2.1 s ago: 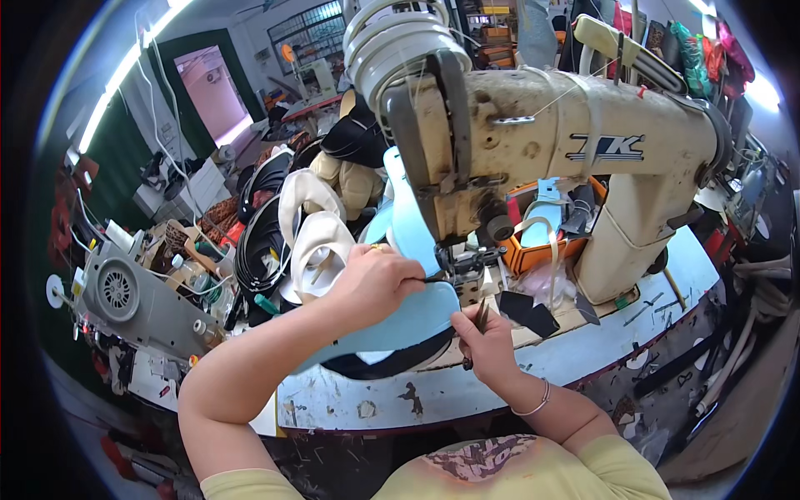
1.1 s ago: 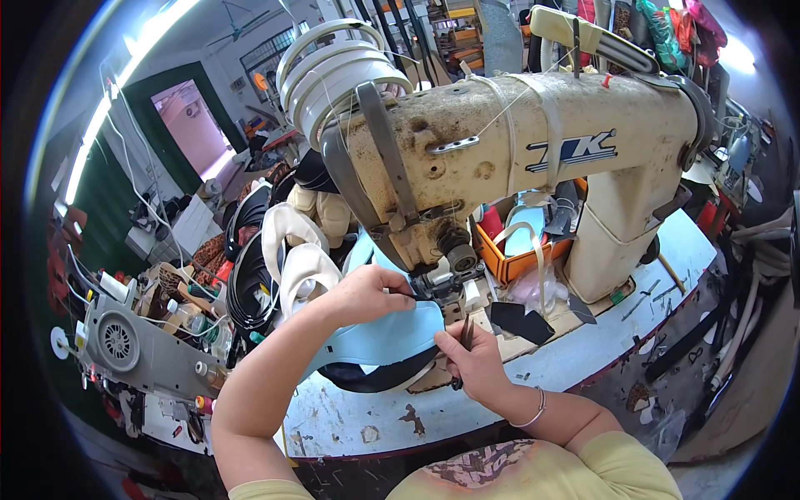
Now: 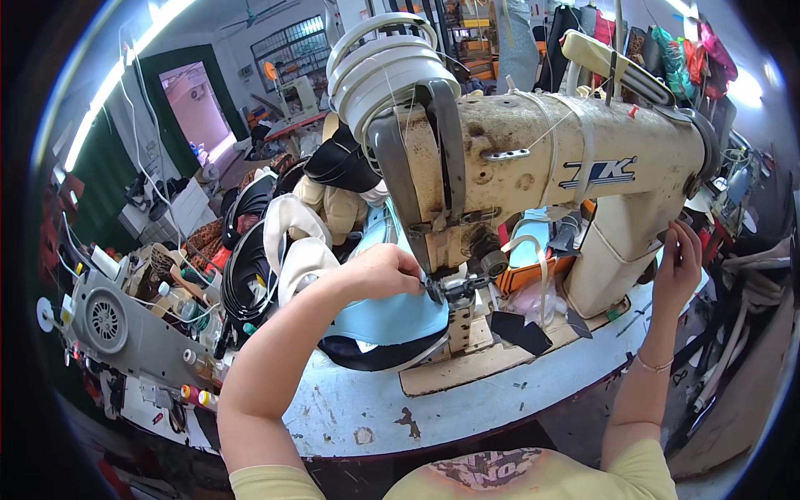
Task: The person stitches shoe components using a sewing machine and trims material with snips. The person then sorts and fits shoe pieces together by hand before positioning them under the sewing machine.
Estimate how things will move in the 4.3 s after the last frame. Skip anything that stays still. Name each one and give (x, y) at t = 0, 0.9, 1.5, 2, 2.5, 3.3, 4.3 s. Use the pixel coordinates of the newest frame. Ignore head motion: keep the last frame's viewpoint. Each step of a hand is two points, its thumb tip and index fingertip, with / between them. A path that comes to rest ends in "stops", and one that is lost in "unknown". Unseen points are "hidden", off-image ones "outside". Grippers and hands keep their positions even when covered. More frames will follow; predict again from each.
light blue insole with black shoe upper: (388, 320) (456, 326) (375, 355) stops
dark metal thread snips: (678, 254) (571, 304) (573, 310) (575, 315) (534, 331) hidden hidden
left hand: (416, 287)/(415, 280) (444, 293)/(438, 291) (411, 249)/(396, 240) (417, 253)/(413, 233) (368, 168)/(364, 154) (455, 169)/(461, 154) (470, 134)/(468, 115)
right hand: (672, 235)/(672, 225) (568, 292)/(565, 288) (716, 169)/(715, 166) (568, 301)/(558, 294) (517, 325)/(508, 318) (703, 136)/(692, 135) (687, 173)/(674, 180)

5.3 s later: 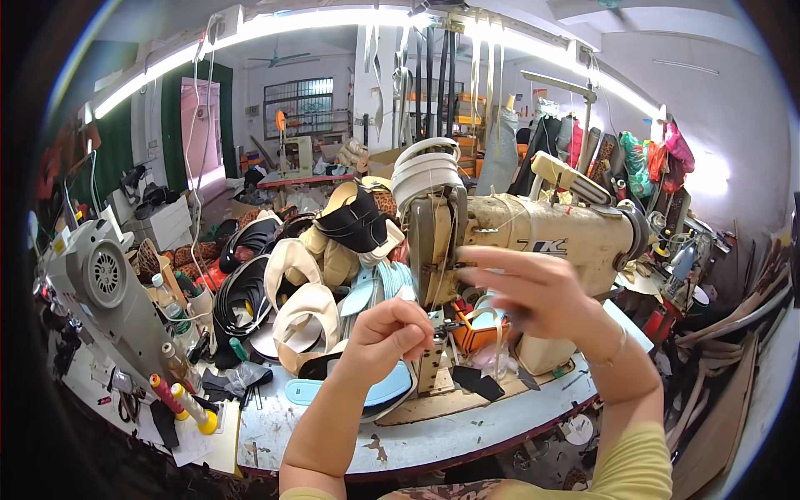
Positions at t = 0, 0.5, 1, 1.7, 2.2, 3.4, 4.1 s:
dark metal thread snips: (519, 314) (498, 342) (480, 365) (477, 394) (475, 410) hidden (539, 402)
left hand: (416, 329)/(425, 330) (444, 303)/(443, 299) (480, 383)/(480, 380) (426, 318)/(423, 318) (470, 493)/(469, 485) (394, 357)/(394, 354) (467, 359)/(467, 355)
right hand: (487, 298)/(482, 279) (472, 246)/(470, 243) (485, 344)/(481, 337) (476, 308)/(468, 297) (452, 409)/(443, 404) (436, 402)/(447, 400) (528, 399)/(532, 385)

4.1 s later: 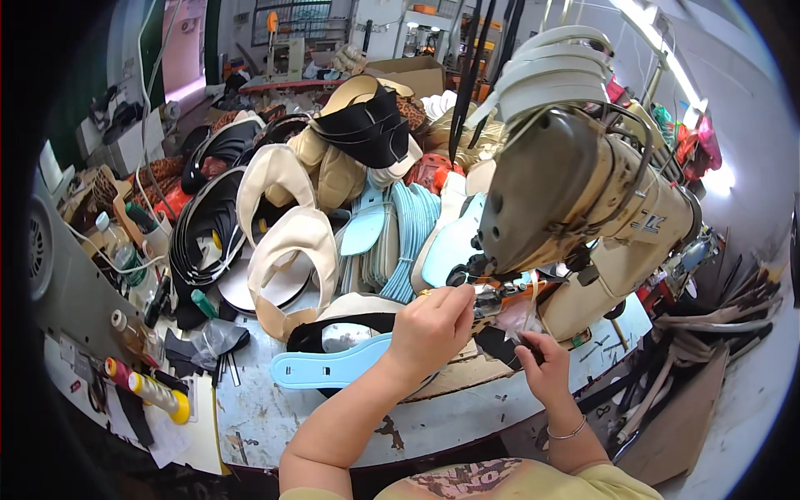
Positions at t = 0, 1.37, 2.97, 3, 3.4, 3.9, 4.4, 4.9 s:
light blue insole with black shoe upper: (352, 360) (352, 360) (352, 360) (352, 360) (352, 360) (357, 351) (339, 368) (347, 338)
dark metal thread snips: (530, 354) (533, 352) (558, 324) (559, 325) (486, 371) (413, 348) (398, 354) (413, 341)
left hand: (467, 301)/(468, 297) (489, 304)/(491, 297) (485, 304)/(490, 288) (483, 304)/(489, 289) (445, 309)/(444, 282) (371, 335)/(370, 304) (356, 342)/(356, 330) (369, 307)/(372, 289)
right hand: (520, 348)/(525, 334) (518, 354)/(524, 339) (535, 316)/(537, 313) (539, 319)/(541, 316) (470, 376)/(471, 377) (392, 351)/(400, 338) (377, 354)/(381, 352) (384, 336)/(387, 345)

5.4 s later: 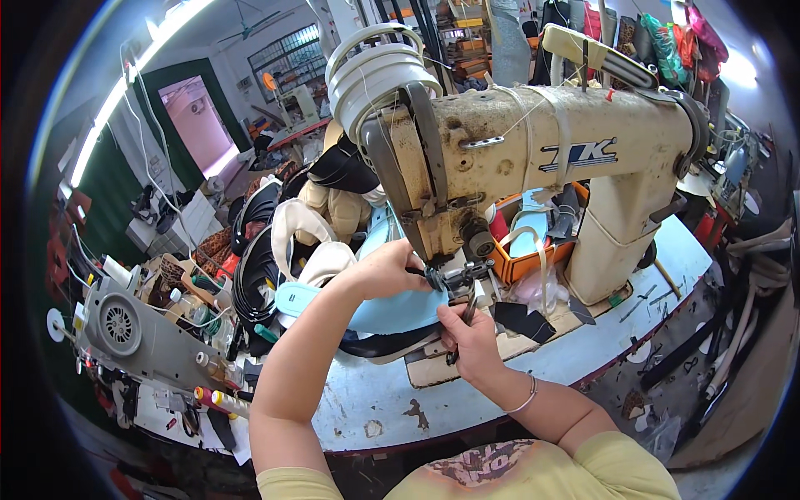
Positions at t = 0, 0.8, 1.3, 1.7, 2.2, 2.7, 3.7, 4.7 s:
dark metal thread snips: (464, 325) (648, 253) (655, 239) (645, 256) (533, 329) (484, 343) (457, 325) (455, 344)
left hand: (427, 286)/(424, 274) (437, 286)/(442, 260) (436, 285)/(434, 262) (437, 289)/(432, 268) (418, 292)/(411, 273) (411, 372)/(400, 340) (414, 363)/(413, 353) (410, 336)/(430, 318)
right hand: (443, 307)/(447, 320) (635, 230)/(637, 226) (648, 223)/(660, 207) (638, 240)/(652, 221) (519, 320)/(518, 316) (464, 340)/(470, 338) (439, 325)/(454, 320) (431, 337)/(430, 337)

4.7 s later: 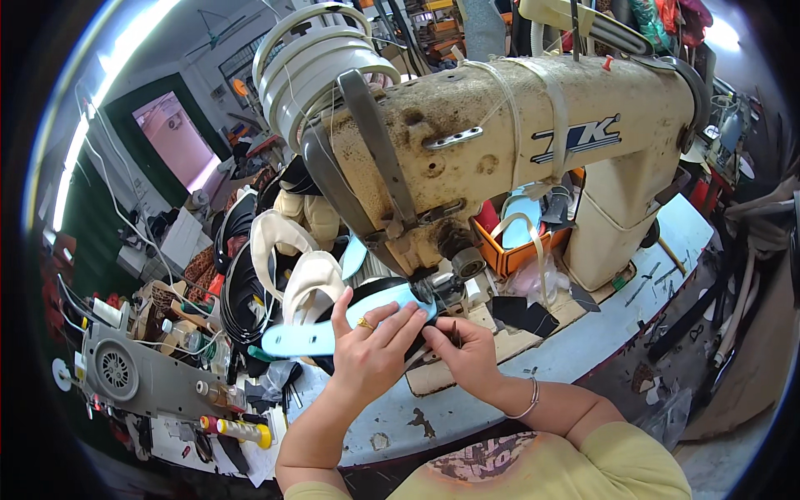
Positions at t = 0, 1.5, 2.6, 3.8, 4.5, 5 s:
light blue insole with black shoe upper: (362, 322) (358, 337) (406, 328) (386, 359) stops
dark metal thread snips: (452, 337) (461, 321) (479, 317) (459, 341) stops
left hand: (405, 336)/(423, 315) (424, 322)/(424, 302) (412, 395)/(412, 358) (394, 352)/(419, 333) stops
right hand: (427, 334)/(426, 333) (433, 316)/(431, 318) (454, 321)/(454, 316) (427, 349)/(429, 342) (429, 347)/(427, 338) (428, 347)/(425, 338)

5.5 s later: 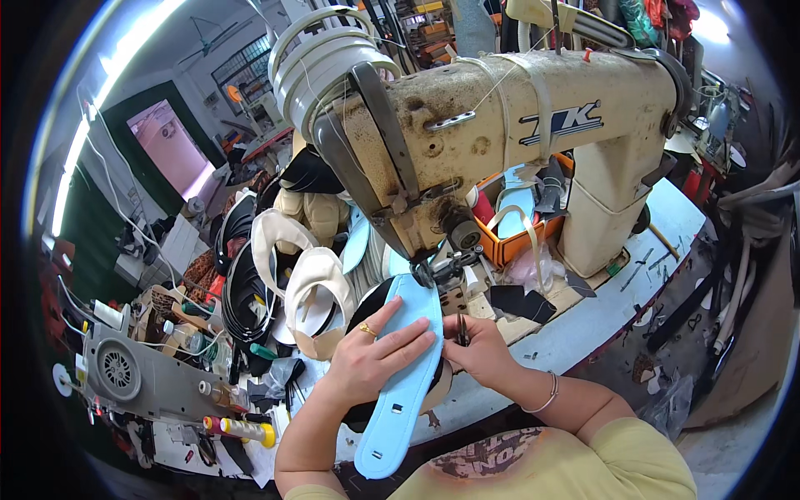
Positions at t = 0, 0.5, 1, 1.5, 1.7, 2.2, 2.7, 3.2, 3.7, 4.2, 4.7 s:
light blue insole with black shoe upper: (405, 372) (401, 377) (399, 366) (409, 360) (402, 359) (380, 364) (400, 371) (418, 369) (385, 356) (396, 358) (393, 351)
dark metal thread snips: (461, 331) (467, 344) (457, 329) (462, 323) (460, 335) (450, 352) (467, 351) (480, 344) (469, 334) (455, 326) (453, 320)
left hand: (401, 363)/(432, 335) (402, 379)/(431, 351) (401, 371)/(424, 340) (409, 366)/(431, 335) (402, 364)/(423, 336) (389, 367)/(407, 344) (406, 381)/(429, 354) (421, 378)/(444, 349) (404, 366)/(420, 335) (398, 364)/(422, 337) (393, 348)/(411, 332)
right hand: (433, 344)/(427, 330) (437, 354)/(432, 347) (429, 336)/(421, 326) (434, 325)/(427, 318) (433, 337)/(432, 331) (420, 355)/(423, 351) (439, 357)/(440, 353) (449, 352)/(449, 345) (438, 343)/(437, 336) (427, 333)/(423, 326) (423, 326)/(421, 318)

